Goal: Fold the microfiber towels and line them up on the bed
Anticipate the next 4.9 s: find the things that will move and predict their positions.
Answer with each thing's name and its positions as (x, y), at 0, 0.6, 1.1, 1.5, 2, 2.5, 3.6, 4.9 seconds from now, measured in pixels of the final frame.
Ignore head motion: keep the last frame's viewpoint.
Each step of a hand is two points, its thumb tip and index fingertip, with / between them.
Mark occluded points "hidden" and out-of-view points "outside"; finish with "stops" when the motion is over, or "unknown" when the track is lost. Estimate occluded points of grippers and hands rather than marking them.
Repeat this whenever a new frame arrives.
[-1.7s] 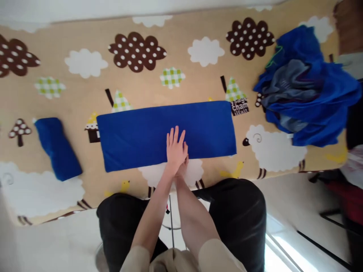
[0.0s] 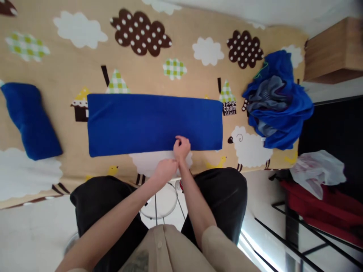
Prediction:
blue microfiber towel: (155, 124) (156, 121) (157, 121) (166, 123) (167, 133) (188, 166) (192, 183) (156, 128)
left hand: (173, 164)/(172, 166) (169, 150)/(171, 149) (169, 153)/(171, 153) (148, 174)/(157, 168) unknown
right hand: (180, 139)/(175, 135) (159, 93)/(162, 96) unknown

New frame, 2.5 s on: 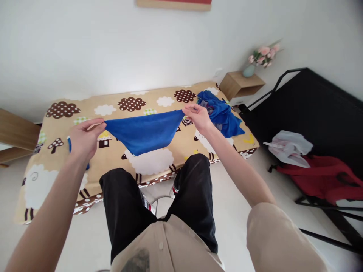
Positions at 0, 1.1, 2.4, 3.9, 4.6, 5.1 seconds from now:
blue microfiber towel: (146, 131) (151, 138) (148, 146) (151, 154) stops
left hand: (109, 125)/(103, 121) (113, 126)/(105, 121) (132, 166)/(129, 163) (135, 176)/(133, 178) (136, 144)/(134, 146) unknown
right hand: (182, 109)/(185, 109) (187, 128)/(189, 127) (168, 159)/(167, 159) (168, 164)/(173, 162) (164, 142)/(167, 141) (161, 133)/(162, 132)

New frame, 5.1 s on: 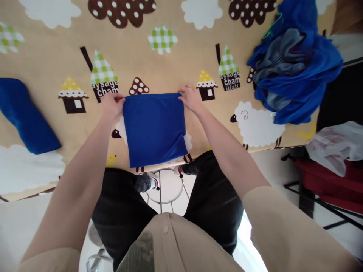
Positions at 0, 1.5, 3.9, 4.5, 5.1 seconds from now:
blue microfiber towel: (155, 128) (151, 119) (155, 139) (154, 136) (154, 134)
right hand: (176, 97)/(178, 94) (170, 127)/(169, 116) (188, 160)/(185, 157) (188, 160)/(186, 155) (185, 152)/(185, 149)

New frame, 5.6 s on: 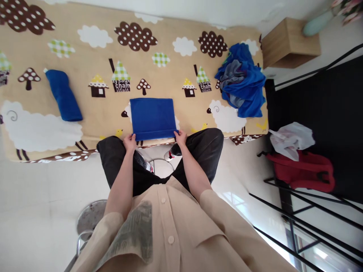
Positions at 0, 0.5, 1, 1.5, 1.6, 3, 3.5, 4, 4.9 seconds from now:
left hand: (134, 134)/(135, 136) (134, 133)/(134, 135) (134, 134)/(133, 133) (141, 142)/(140, 133) (140, 141)/(140, 132) (137, 137)/(136, 135) (134, 135)/(133, 134) stops
right hand: (174, 131)/(175, 131) (175, 130)/(175, 131) (176, 130)/(178, 129) (170, 139)/(169, 131) (172, 139)/(170, 131) (176, 133)/(177, 130) (178, 130)/(178, 131) stops

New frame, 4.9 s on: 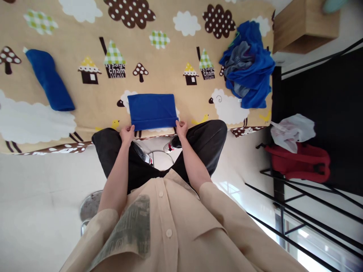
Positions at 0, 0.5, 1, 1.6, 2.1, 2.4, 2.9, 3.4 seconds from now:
left hand: (133, 126)/(132, 128) (132, 130)/(131, 128) (141, 134)/(135, 126) unknown
right hand: (177, 121)/(180, 122) (178, 125)/(179, 124) (173, 130)/(174, 122) (176, 127)/(175, 122) (178, 120)/(178, 127) (178, 120)/(178, 126) (178, 121)/(178, 124) (173, 125)/(171, 119)

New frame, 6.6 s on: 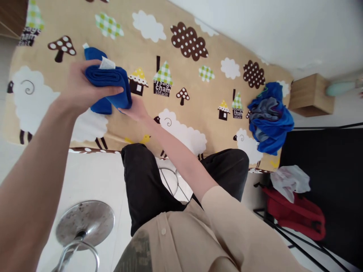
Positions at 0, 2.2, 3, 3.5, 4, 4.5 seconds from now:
blue microfiber towel: hidden hidden (285, 123) (284, 119) (283, 114) (213, 137)
left hand: (122, 91)/(111, 75) (179, 109)/(175, 106) (180, 127)/(182, 120) stops
right hand: (118, 108)/(119, 99) (178, 137)/(183, 129) unknown

